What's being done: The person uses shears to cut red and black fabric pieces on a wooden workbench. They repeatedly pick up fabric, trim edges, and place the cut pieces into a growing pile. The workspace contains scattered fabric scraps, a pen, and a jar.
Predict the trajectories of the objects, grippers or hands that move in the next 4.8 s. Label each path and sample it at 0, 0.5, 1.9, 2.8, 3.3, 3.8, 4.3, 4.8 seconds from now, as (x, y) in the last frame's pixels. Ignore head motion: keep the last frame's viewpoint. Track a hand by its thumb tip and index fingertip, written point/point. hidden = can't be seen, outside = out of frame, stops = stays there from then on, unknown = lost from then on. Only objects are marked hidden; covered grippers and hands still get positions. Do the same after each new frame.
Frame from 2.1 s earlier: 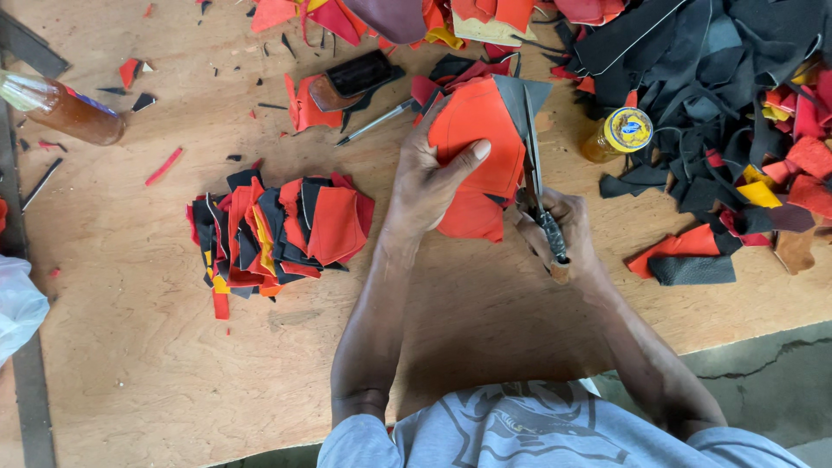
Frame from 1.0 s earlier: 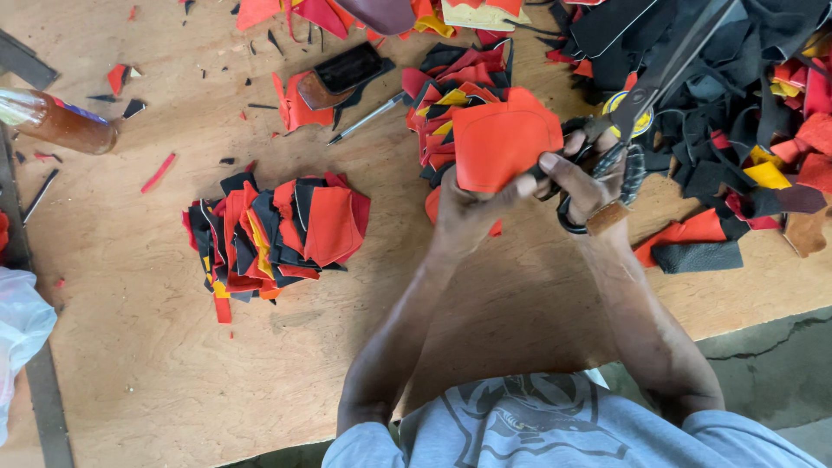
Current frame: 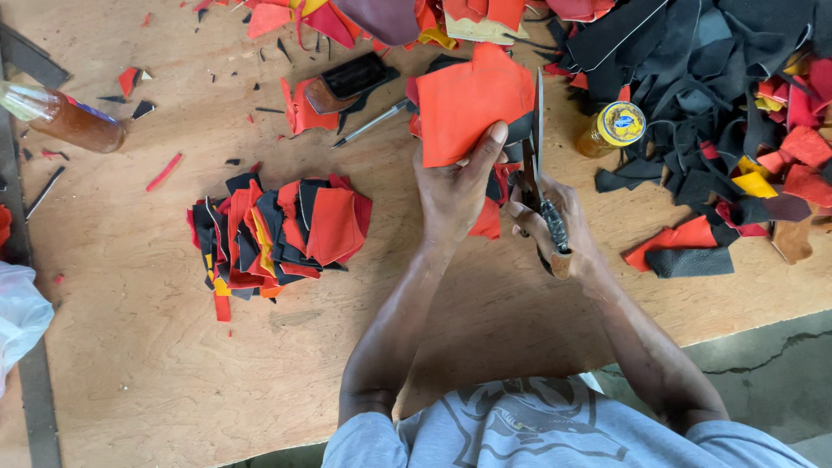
large metal shears: (537, 185) (528, 187) (546, 197) (544, 201) (557, 194) (575, 214) (619, 209) (529, 234)
orange fabric piece with black corner: (474, 107) (466, 108) (484, 128) (490, 156) (504, 167) (517, 183) (519, 194) (402, 319)
left hand: (497, 132)/(491, 118) (494, 120)/(483, 100) (504, 130)/(503, 119) (503, 143)/(505, 129) (520, 144)/(523, 132) (540, 163)/(522, 137) (535, 187)/(535, 155) (398, 309)/(396, 280)
right hand: (514, 208)/(514, 205) (504, 203)/(507, 206) (526, 216)/(525, 204) (532, 222)/(531, 222) (537, 213)/(532, 207) (563, 231)/(563, 229) (596, 232)/(600, 243) (504, 257)/(517, 261)

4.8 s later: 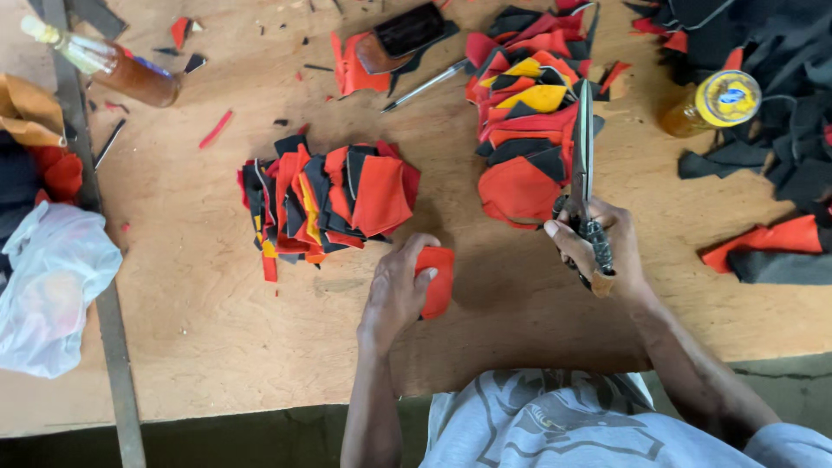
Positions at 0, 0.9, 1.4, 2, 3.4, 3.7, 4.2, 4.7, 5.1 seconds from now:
large metal shears: (582, 202) (494, 210) (548, 173) (573, 170) (536, 199) (538, 186) (543, 184) (547, 190) (559, 178)
orange fabric piece with black corner: (435, 281) (322, 294) (349, 287) stops
rounded orange and black fabric piece: (520, 186) (520, 186) (503, 173) (507, 177) (467, 133) (474, 104) (479, 110) (482, 120) (501, 139)
left hand: (433, 270)/(432, 242) (397, 254)/(379, 225) (503, 194)/(483, 148) (505, 182)/(477, 163) (481, 146)/(467, 117) (495, 119)/(474, 81) (503, 121)/(473, 70) (502, 130)/(483, 80) (519, 140)/(517, 111)
right hand: (550, 225)/(564, 229) (475, 240)/(489, 237) (516, 199)/(530, 206) (537, 188)/(548, 185) (512, 226)/(513, 210) (505, 223)/(519, 210) (513, 209)/(525, 206) (528, 212)/(531, 217) (530, 204)/(536, 204)

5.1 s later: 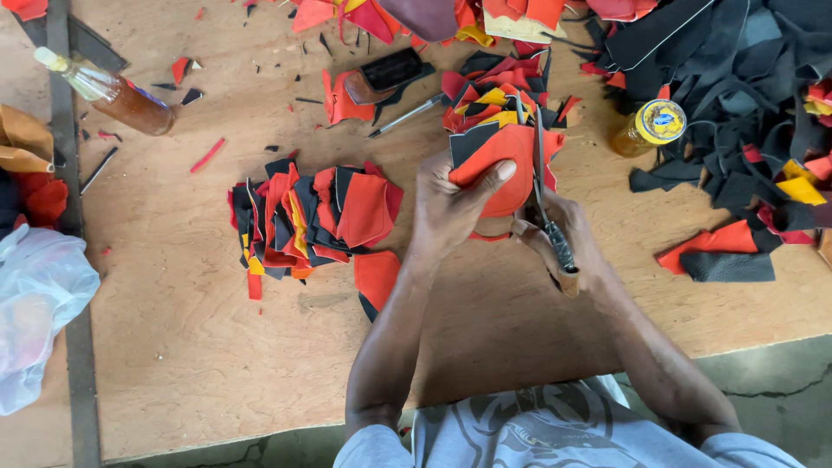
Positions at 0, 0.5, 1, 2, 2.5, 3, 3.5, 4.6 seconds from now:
large metal shears: (542, 204) (542, 203) (547, 226) (544, 235) (555, 226) (547, 226) (540, 207) (542, 206)
rounded orange and black fabric piece: (495, 166) (496, 175) (487, 190) (485, 216) (482, 212) (448, 95) (474, 115) (482, 126)
left hand: (509, 168)/(506, 147) (509, 175)/(508, 150) (505, 176)/(506, 151) (511, 191)/(489, 196) (499, 196)/(505, 179) (471, 128)/(458, 103) (506, 139)/(498, 123) (512, 151)/(505, 137)
right hand: (519, 226)/(524, 226) (521, 230)/(530, 225) (542, 249)/(543, 246) (540, 253)/(540, 249) (540, 251)/(544, 249) (527, 262)/(529, 254) (514, 234)/(521, 226) (524, 225)/(531, 227)

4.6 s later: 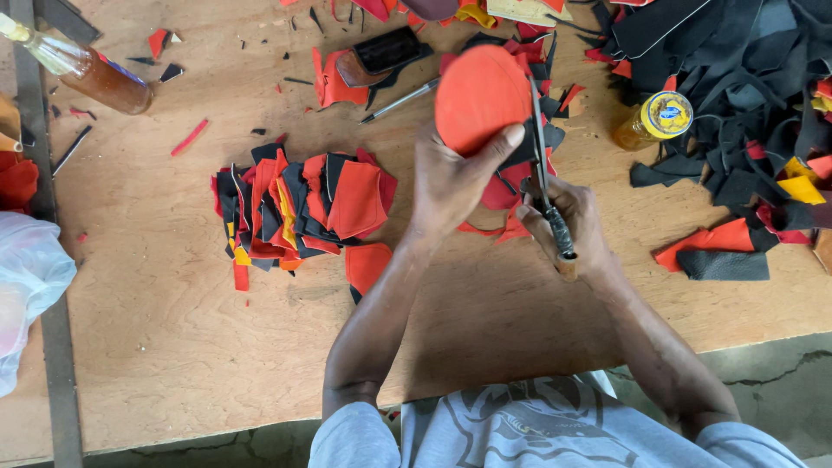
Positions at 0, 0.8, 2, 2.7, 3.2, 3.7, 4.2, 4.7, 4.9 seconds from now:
large metal shears: (543, 189) (546, 190) (544, 212) (496, 222) (512, 236) (617, 173) (584, 193) (626, 197) (626, 197)
orange fabric piece with black corner: (365, 269) (365, 269) (365, 269) (404, 262) (453, 227) (511, 186) (517, 176) hidden hidden
rounded orange and black fabric piece: (484, 101) (493, 132) (374, 213) (387, 287) (467, 302) (465, 213) (489, 201) (425, 269) (411, 272)
left hand: (516, 130)/(509, 115) (517, 142)/(512, 120) (379, 205)/(354, 175) (399, 288)/(389, 260) (458, 287)/(481, 272) (459, 204)/(457, 181) (481, 192)/(470, 176) (418, 270)/(401, 231) (475, 231)/(460, 197)
right hand: (523, 208)/(531, 210) (528, 212)/(537, 213) (519, 236)/(531, 244) (476, 251)/(493, 254) (513, 245)/(508, 258) (557, 203)/(585, 194) (528, 229)/(549, 218) (579, 230)/(586, 226) (579, 229)/(588, 225)

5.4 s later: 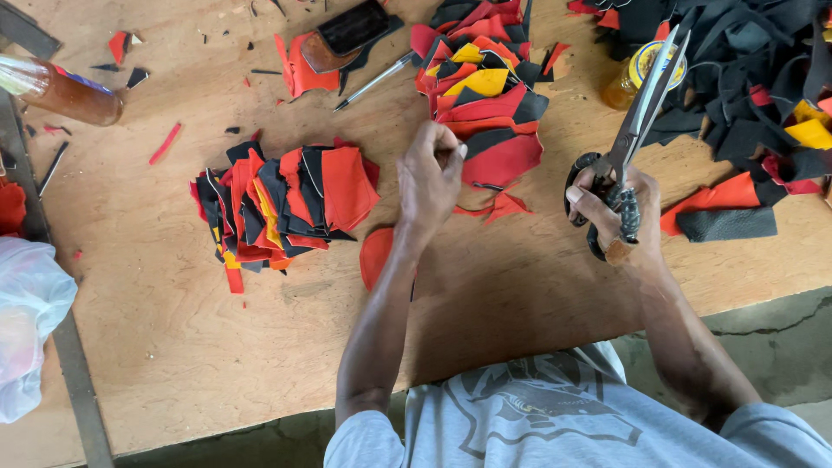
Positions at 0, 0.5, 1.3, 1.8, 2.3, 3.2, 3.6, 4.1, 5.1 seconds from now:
large metal shears: (619, 156) (614, 125) (535, 164) (517, 168) (526, 166) (522, 164) (529, 169) (537, 163) (513, 176)
crimson and black fabric piece: (501, 155) (502, 156) (417, 79) (423, 92) (444, 107) (452, 132) (450, 143) (429, 90) (429, 102)
left hand: (463, 146)/(449, 143) (457, 131)/(442, 129) (458, 103)/(453, 82) (458, 116)/(456, 93) (474, 130)/(473, 103) (472, 118)/(466, 96) (475, 124)/(468, 106) (426, 112)/(401, 87) (465, 105)/(448, 88)
right hand: (573, 194)/(581, 192) (546, 163)/(570, 166) (506, 193)/(514, 184) (495, 198)/(501, 184) (500, 193)/(508, 187) (505, 190)/(509, 167) (525, 189)/(513, 181) (517, 197)/(521, 187) (496, 205)/(498, 196)

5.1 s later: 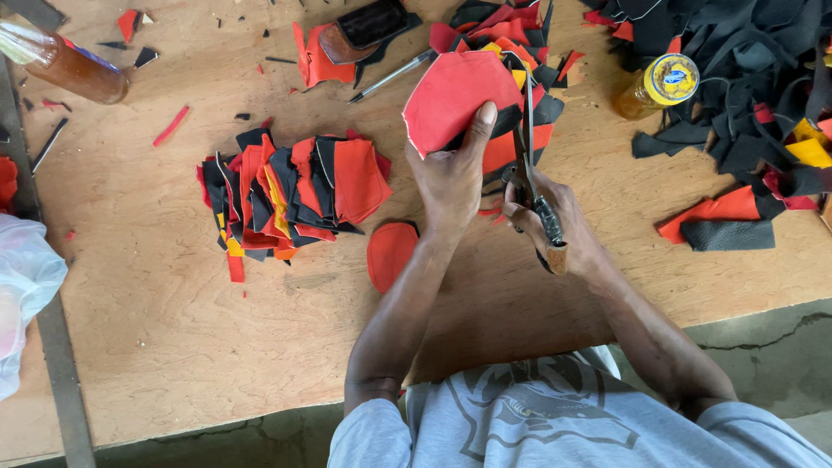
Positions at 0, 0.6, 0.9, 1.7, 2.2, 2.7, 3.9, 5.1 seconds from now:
large metal shears: (529, 182) (536, 179) (542, 172) (548, 192) (550, 199) (584, 208) (527, 196) (559, 177)
crimson and black fabric piece: (460, 101) (461, 102) (457, 94) (482, 167) (485, 182) (530, 188) (401, 218) (410, 258)
left hand: (490, 108)/(473, 90) (491, 110)/(473, 89) (490, 109)/(477, 87) (504, 152)/(506, 131) (509, 174)/(507, 168) (563, 172)/(534, 176) (400, 233)/(399, 171) (410, 245)/(400, 213)
right hand: (510, 210)/(512, 202) (518, 203)/(521, 208) (522, 199)/(527, 200) (529, 220)/(537, 199) (542, 223)/(543, 212) (569, 227)/(576, 223) (496, 223)/(506, 229) (520, 214)/(529, 209)

